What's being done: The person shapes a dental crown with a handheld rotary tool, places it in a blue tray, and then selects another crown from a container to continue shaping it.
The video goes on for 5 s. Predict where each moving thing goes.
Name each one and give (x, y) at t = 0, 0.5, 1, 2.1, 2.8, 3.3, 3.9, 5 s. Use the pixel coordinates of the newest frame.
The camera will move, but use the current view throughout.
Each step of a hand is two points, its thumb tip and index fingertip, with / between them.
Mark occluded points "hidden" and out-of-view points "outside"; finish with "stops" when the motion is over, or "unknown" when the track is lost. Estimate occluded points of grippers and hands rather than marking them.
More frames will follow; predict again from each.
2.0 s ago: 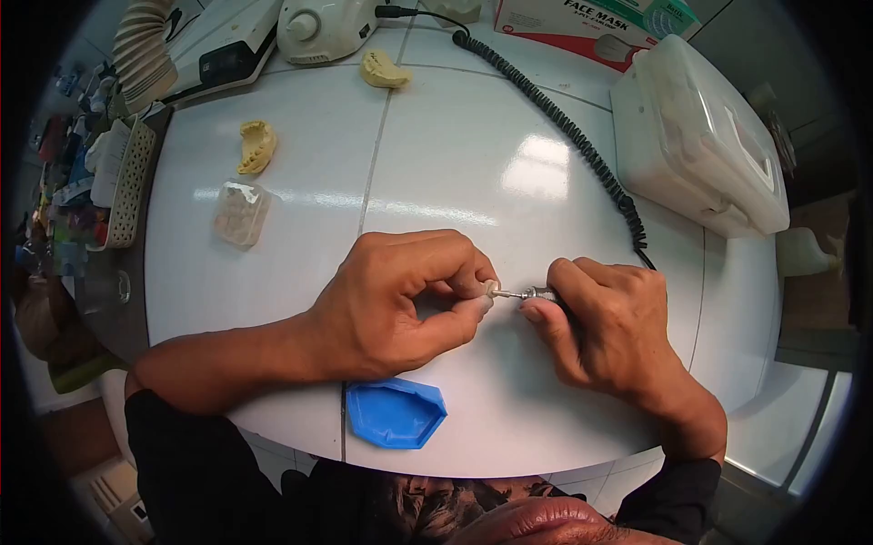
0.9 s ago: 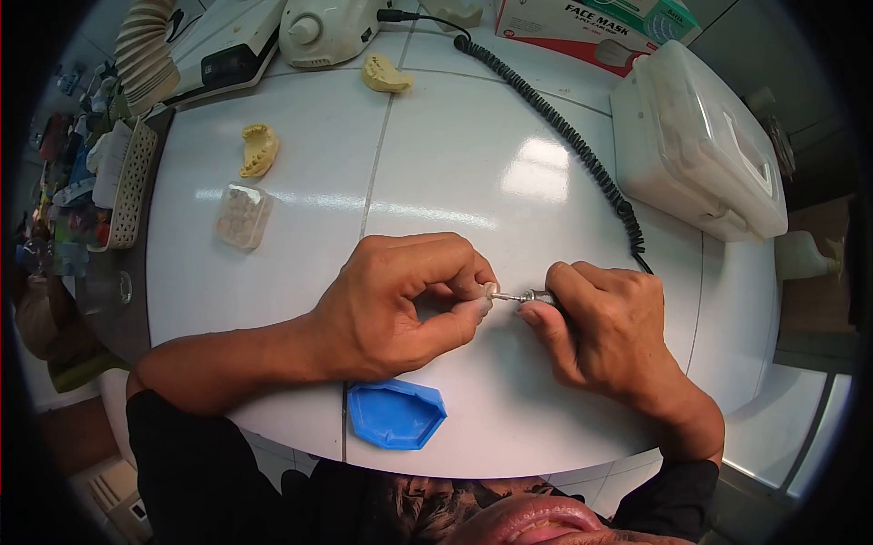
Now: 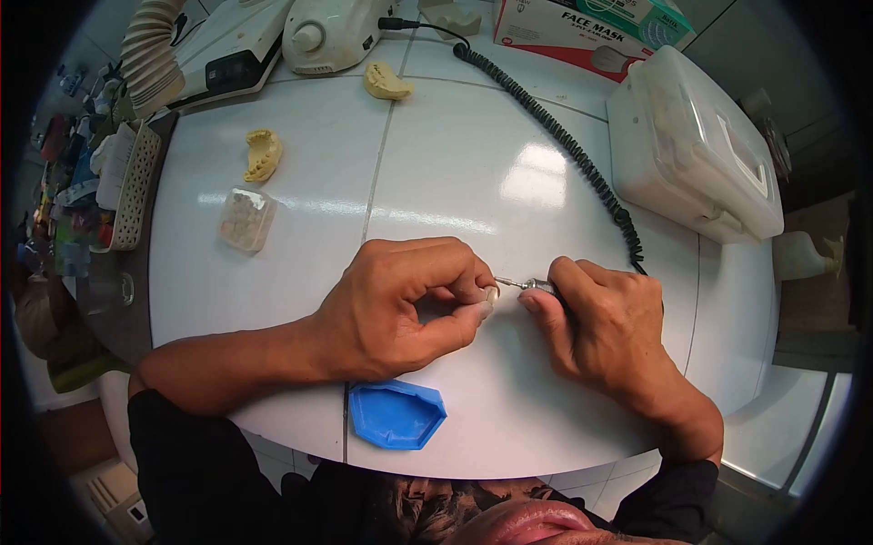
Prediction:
handheld rotary tool: (546, 287) (597, 312) (607, 366) (600, 337) (556, 323) (568, 336) (558, 352) (409, 370)
larger ivory dental crown: (491, 293) (498, 283) (420, 424) (399, 413) stops
small clear plastic container: (247, 219) (247, 219) (247, 219) (247, 219) (305, 242) (340, 226) (342, 226) (369, 272)
left hand: (474, 316)/(466, 306) (489, 310)/(497, 285) (398, 434)/(408, 443) (225, 131)/(226, 89) (294, 273)/(281, 217) (326, 260)/(358, 206) (332, 260)/(362, 205) (337, 235)/(336, 204)
right hand: (522, 297)/(567, 308) (549, 230)/(578, 254) (546, 253)/(568, 259) (554, 228)/(578, 258) (546, 244)/(583, 271) (550, 250)/(586, 274) (541, 257)/(575, 267) (495, 268)/(496, 250)

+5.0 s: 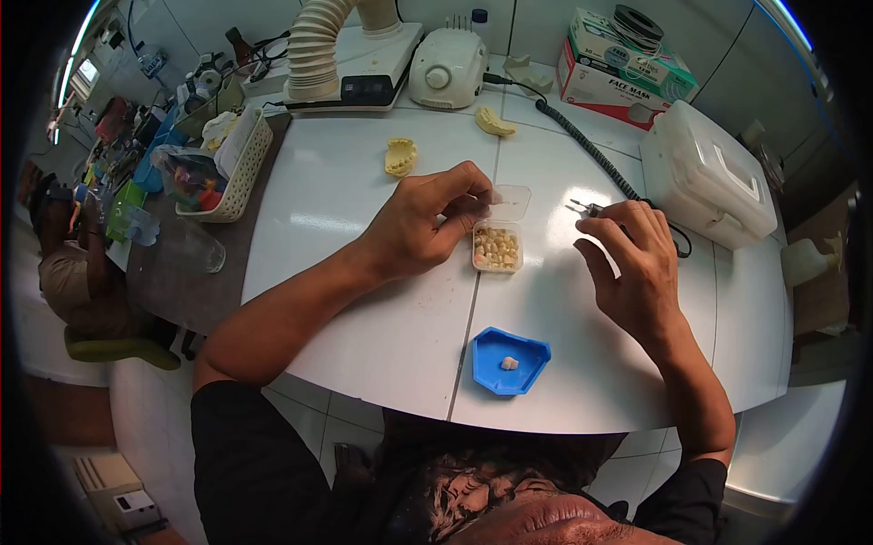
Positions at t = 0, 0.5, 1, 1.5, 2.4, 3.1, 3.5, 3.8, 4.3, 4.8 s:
small clear plastic container: (498, 245) (490, 245) (496, 247) (494, 247) (494, 248) (497, 249) (491, 222) (480, 204) (462, 150) (454, 133)
small ivory dental crown: hidden hidden hidden hidden hidden hidden (521, 214) (540, 188) (573, 264) (578, 253)
left hand: (476, 217)/(482, 193) (489, 280)/(497, 186) (485, 281)/(496, 184) (485, 279)/(499, 183) (485, 280)/(500, 185) (485, 276)/(503, 184) (486, 253)/(494, 179) (462, 219)/(479, 191) (464, 199)/(478, 168) (473, 186)/(475, 145)
right hand: (584, 243)/(587, 227) (517, 244)/(508, 226) (522, 244)/(506, 233) (518, 245)/(500, 233) (524, 244)/(507, 233) (515, 236)/(511, 229) (535, 221)/(537, 213) (551, 199)/(539, 184) (572, 271)/(578, 262) (573, 266)/(578, 244)

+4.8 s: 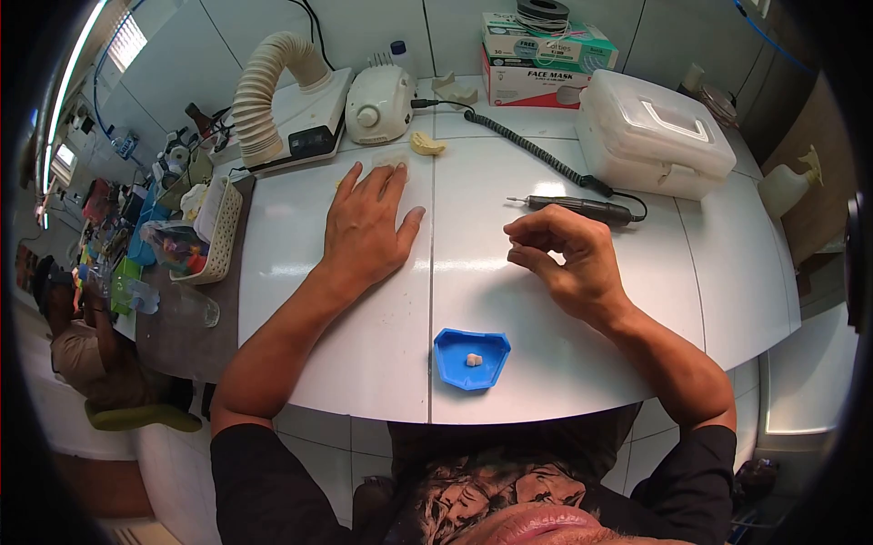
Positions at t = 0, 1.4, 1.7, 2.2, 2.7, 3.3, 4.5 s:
handheld rotary tool: (576, 207) (536, 238) (526, 245) (518, 250) stops
small ivory dental crown: (513, 244) (476, 228) (480, 241) (484, 250) stops
left hand: (411, 207)/(405, 170) (470, 238)/(474, 223) (469, 252)/(474, 238) (472, 260)/(478, 249) (474, 259)/(473, 254) stops
right hand: (512, 256)/(510, 235) (533, 253)/(538, 230) (522, 257)/(539, 242) (523, 266)/(535, 241) stops

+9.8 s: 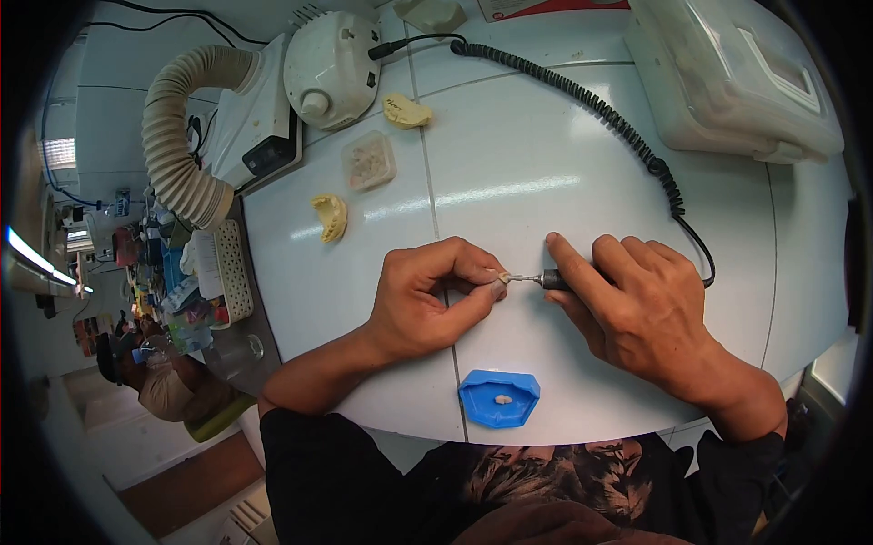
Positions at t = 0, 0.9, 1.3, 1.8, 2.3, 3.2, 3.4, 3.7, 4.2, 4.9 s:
handheld rotary tool: (555, 279) (551, 279) (563, 269) (578, 244) (601, 216) (609, 243) (617, 229) (616, 228) (611, 235) (608, 236)
small ivory dental crown: (503, 278) (504, 278) (500, 276) hidden hidden hidden (537, 186) (543, 199) (554, 219) (558, 226)
left hand: (490, 292)/(485, 286) (491, 292)/(485, 285) (487, 289)/(483, 277) (483, 276)/(492, 266) (481, 260)/(486, 256) (529, 190)/(539, 171) (539, 201)/(543, 174) (542, 208)/(550, 188) (554, 232)/(548, 213) (554, 238)/(548, 222)
right hand: (558, 294)/(566, 245) (563, 293)/(557, 238) (569, 284)/(571, 231) (575, 263)/(598, 244) (599, 233)/(620, 221) (606, 262)/(625, 232) (610, 252)/(631, 230) (609, 244)/(637, 233) (607, 251)/(637, 243) (603, 253)/(638, 246)

